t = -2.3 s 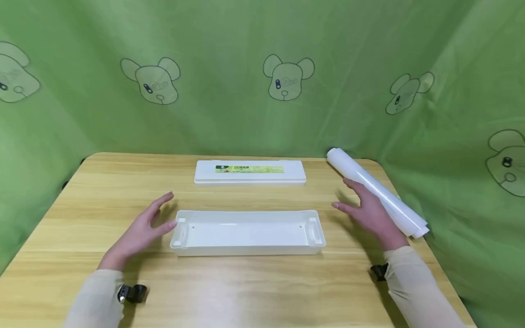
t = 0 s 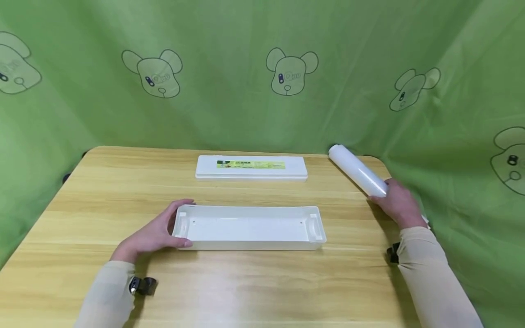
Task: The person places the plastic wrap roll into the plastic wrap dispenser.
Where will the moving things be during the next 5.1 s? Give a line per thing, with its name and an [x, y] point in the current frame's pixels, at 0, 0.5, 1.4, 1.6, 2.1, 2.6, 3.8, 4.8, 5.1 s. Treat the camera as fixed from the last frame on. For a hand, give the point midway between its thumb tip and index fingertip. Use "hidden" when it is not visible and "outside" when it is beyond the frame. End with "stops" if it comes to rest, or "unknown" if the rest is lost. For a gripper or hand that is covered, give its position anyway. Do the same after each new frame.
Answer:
plastic wrap roll: [377, 186] [377, 185] [362, 184] [360, 184] [349, 184] [339, 185] [320, 185] [299, 180] [296, 180]
right hand: [388, 191] [388, 191] [373, 189] [372, 188] [365, 187] [357, 187] [340, 186] [318, 182] [314, 181]

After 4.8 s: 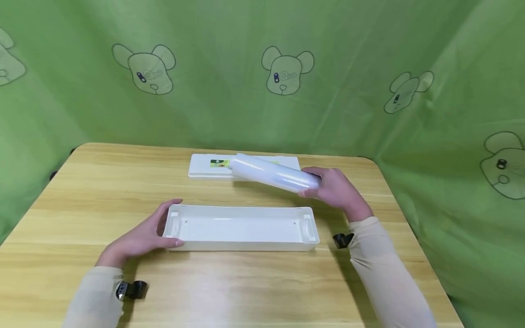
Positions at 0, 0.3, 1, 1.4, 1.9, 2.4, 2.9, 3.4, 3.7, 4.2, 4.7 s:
plastic wrap roll: [294, 180] [291, 180] [282, 181] [278, 183] [271, 189] [267, 194] [263, 199] [260, 207] [257, 208] [254, 211] [251, 214]
right hand: [312, 182] [309, 182] [303, 184] [301, 185] [297, 191] [293, 195] [289, 200] [286, 206] [283, 207] [281, 211] [277, 214]

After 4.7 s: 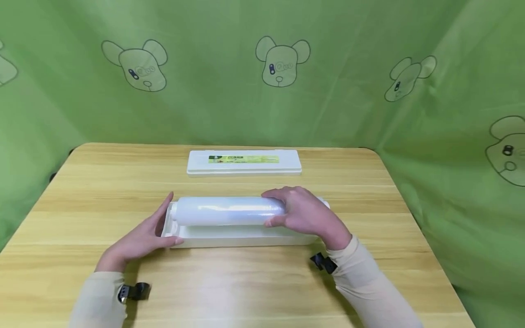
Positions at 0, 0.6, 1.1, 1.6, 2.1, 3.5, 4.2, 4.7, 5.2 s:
plastic wrap roll: [249, 210] [244, 215] [242, 219] [242, 220] stops
right hand: [276, 209] [270, 213] [268, 218] [267, 219] [266, 219] [264, 220] [265, 222] [276, 213] [291, 194]

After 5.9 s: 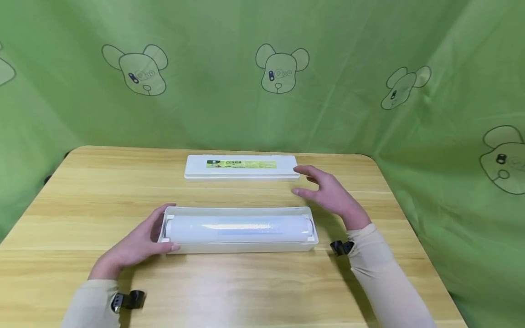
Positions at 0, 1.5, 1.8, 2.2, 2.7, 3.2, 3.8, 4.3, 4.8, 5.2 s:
right hand: [305, 179] [305, 169] [305, 167] [302, 164] [299, 166] [298, 169] [300, 170] [304, 171] [306, 173] [308, 174]

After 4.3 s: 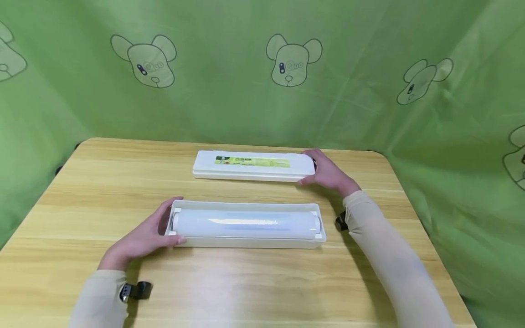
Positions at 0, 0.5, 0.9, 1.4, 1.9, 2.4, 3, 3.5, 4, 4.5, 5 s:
white dispenser lid with green label: [253, 164] [253, 164] [253, 166] [254, 170] [253, 172] [250, 174] [248, 178] [250, 178] [251, 182] [249, 187] [249, 193]
left hand: [198, 216] [197, 215] [197, 215] [197, 215] [196, 215] [190, 198] [191, 160] [198, 165] [201, 181] [199, 185] [196, 190]
right hand: [313, 168] [315, 169] [317, 171] [319, 176] [319, 177] [318, 180] [316, 182] [322, 179] [323, 186] [323, 190] [326, 196]

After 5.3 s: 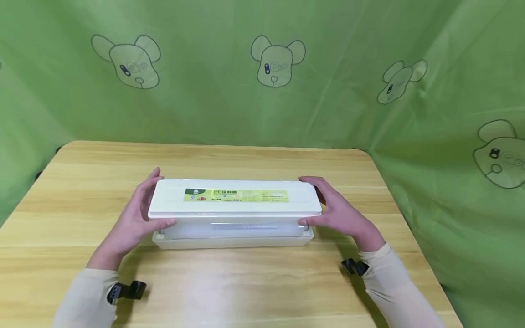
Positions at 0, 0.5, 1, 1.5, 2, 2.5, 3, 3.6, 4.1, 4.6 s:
white dispenser lid with green label: [235, 196] [234, 202] [234, 209] [234, 213] stops
left hand: [183, 200] [183, 202] [182, 213] [184, 215] [184, 215] [186, 214] [184, 216] stops
right hand: [312, 199] [312, 204] [310, 212] [309, 215] stops

